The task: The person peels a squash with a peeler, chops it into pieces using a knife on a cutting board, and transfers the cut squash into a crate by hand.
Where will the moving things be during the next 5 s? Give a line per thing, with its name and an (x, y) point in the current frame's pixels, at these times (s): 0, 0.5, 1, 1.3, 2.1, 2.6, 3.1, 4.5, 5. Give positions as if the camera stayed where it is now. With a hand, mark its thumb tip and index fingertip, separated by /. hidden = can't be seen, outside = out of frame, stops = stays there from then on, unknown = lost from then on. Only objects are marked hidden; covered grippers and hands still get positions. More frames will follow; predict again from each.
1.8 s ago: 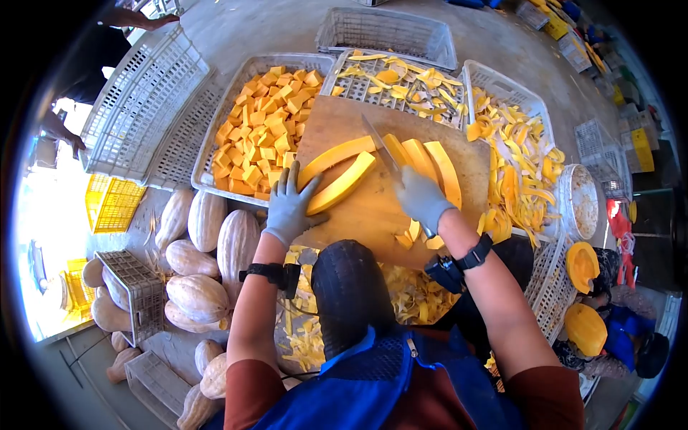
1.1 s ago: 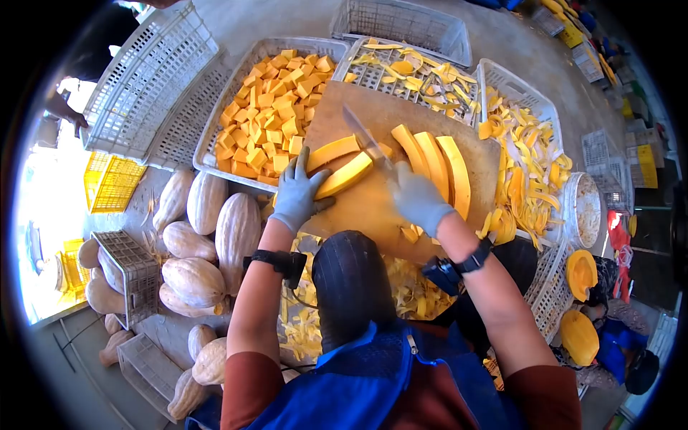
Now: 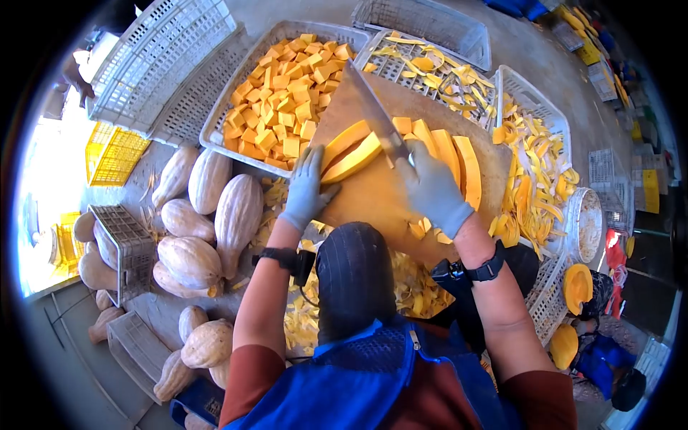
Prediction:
steel cleaver knife: (381, 118) (371, 141) (343, 144) (344, 156) (424, 187) (363, 91) (461, 96) (447, 145) (427, 140)
pair of peeled squash strips: (349, 152) (345, 158) (330, 170) (325, 178) hidden hidden hidden hidden hidden
pair of thick peeled squash strips: (436, 150) (436, 150) (436, 150) (436, 150) (436, 150) (436, 150) (436, 150) (400, 163) (393, 167)
batch of cut squash chunks: (402, 127) (402, 127) (402, 127) (402, 127) (375, 137) (318, 61) hidden hidden hidden
left hand: (336, 185)/(319, 145) (340, 185)/(322, 148) (323, 195)/(305, 173) (319, 201)/(303, 181) (359, 202)/(367, 172) (330, 117)/(329, 95) (382, 144)/(377, 125) (369, 199)/(355, 155) (369, 199)/(354, 157)
right hand: (401, 158)/(407, 150) (392, 175)/(399, 175) (376, 185)/(384, 182) (377, 191)/(383, 189) (413, 231)/(423, 216) (370, 123)/(374, 121) (454, 136)/(454, 135) (458, 176)/(460, 171) (440, 178)/(445, 175)

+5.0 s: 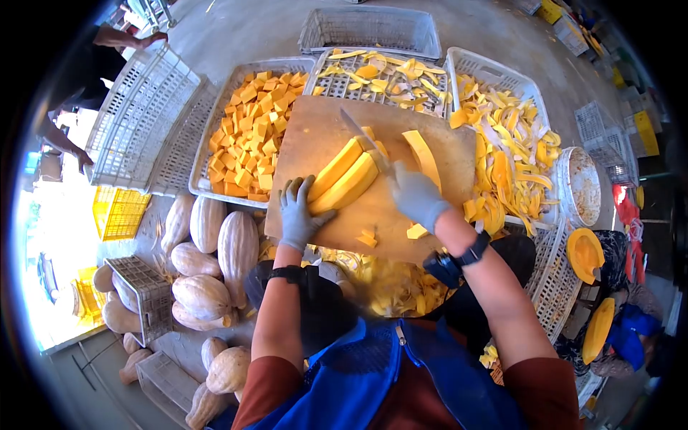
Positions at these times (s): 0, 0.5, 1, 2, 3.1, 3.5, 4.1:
steel cleaver knife: (369, 145) (353, 151) (328, 175) (412, 182) (392, 175) (315, 125) (464, 163)
pair of thick peeled squash strips: (343, 178) (335, 184) (322, 193) hidden hidden hidden hidden
batch of cut squash chunks: hidden (369, 149) (369, 149) (360, 175) (340, 179) (278, 109) hidden
left hand: (334, 212)/(310, 178) (334, 211)/(310, 178) (320, 217)/(296, 189) (356, 186)/(360, 164) (377, 243)/(345, 203) (294, 132)/(263, 120) (353, 125)/(356, 122)
right hand: (389, 178)/(396, 173) (379, 192)/(388, 186) (353, 214)/(362, 208) (416, 229)/(421, 223) (387, 212)/(398, 200) (321, 146)/(323, 144) (462, 206)/(462, 201)

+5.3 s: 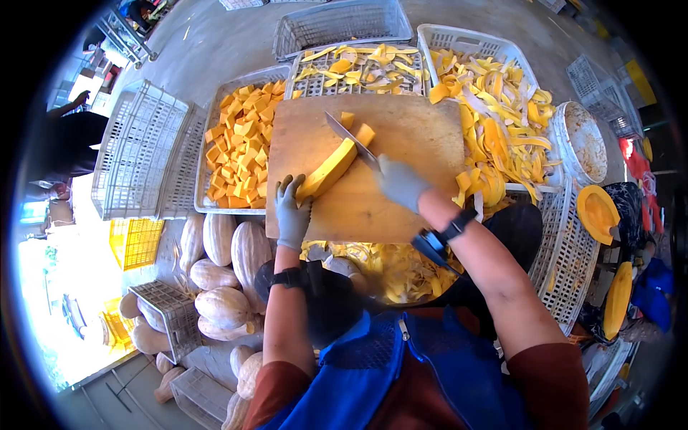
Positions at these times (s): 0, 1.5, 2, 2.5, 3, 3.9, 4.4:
steel cleaver knife: (356, 143) (308, 198) (407, 166) (424, 180) (379, 181) (390, 157) (342, 121)
curved peeled squash strip: (331, 168) (300, 201) hidden hidden hidden hidden hidden
left hand: (309, 201)/(302, 179) (307, 211)/(289, 194) (287, 190)/(278, 178) (392, 193)/(368, 166) (378, 206)/(359, 183) (375, 161)/(366, 143) (290, 128)/(295, 137)
right hand: (375, 169)/(382, 168) (330, 225)/(339, 219) (418, 211)/(422, 206) (431, 225)/(439, 223) (400, 229)/(408, 220) (410, 193)/(417, 191) (363, 158)/(372, 155)

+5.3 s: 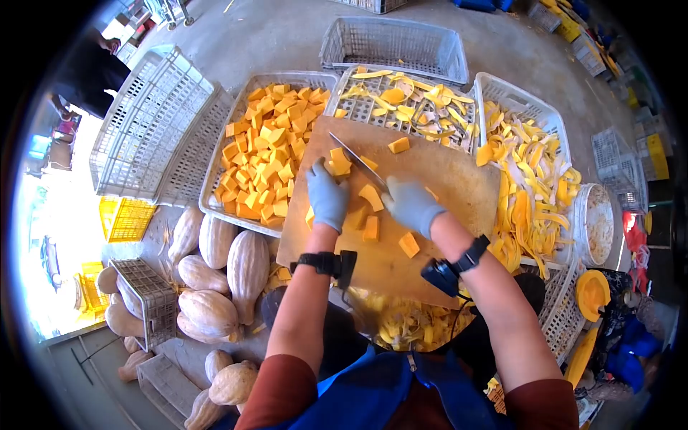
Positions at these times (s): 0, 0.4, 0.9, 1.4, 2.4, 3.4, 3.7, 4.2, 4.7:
steel cleaver knife: (360, 163) (383, 179) (400, 165) (412, 224) (417, 155) (412, 148) stops
batch of cut squash chunks: (364, 199) (364, 199) (364, 199) (350, 210) (270, 158) hidden hidden hidden hidden
left hand: (345, 175)/(331, 161) (339, 164)/(336, 155) (380, 235)/(344, 195) (395, 269)/(378, 232) (292, 179)/(289, 166) (297, 143)/(296, 128) (268, 178)/(263, 169) (244, 149)/(232, 139) (254, 148)/(243, 141)
right hand: (384, 193)/(392, 191) (409, 214)/(405, 219) (417, 190)/(416, 187) (399, 272)/(414, 251) (422, 202)/(423, 174) (416, 195)/(418, 168) stops

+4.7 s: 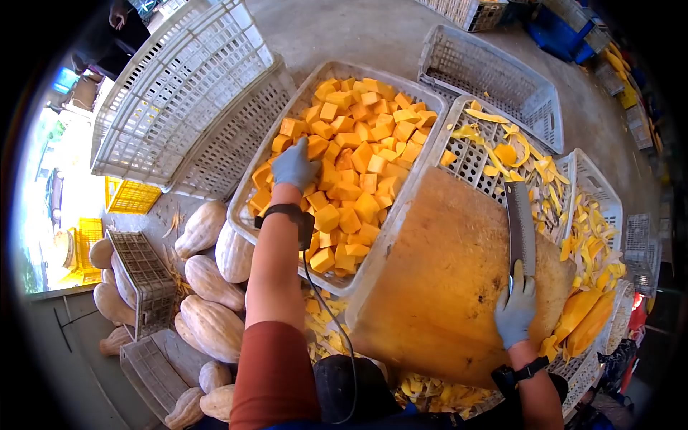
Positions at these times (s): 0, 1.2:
left hand: (318, 161)/(305, 147) (395, 204)/(393, 197)

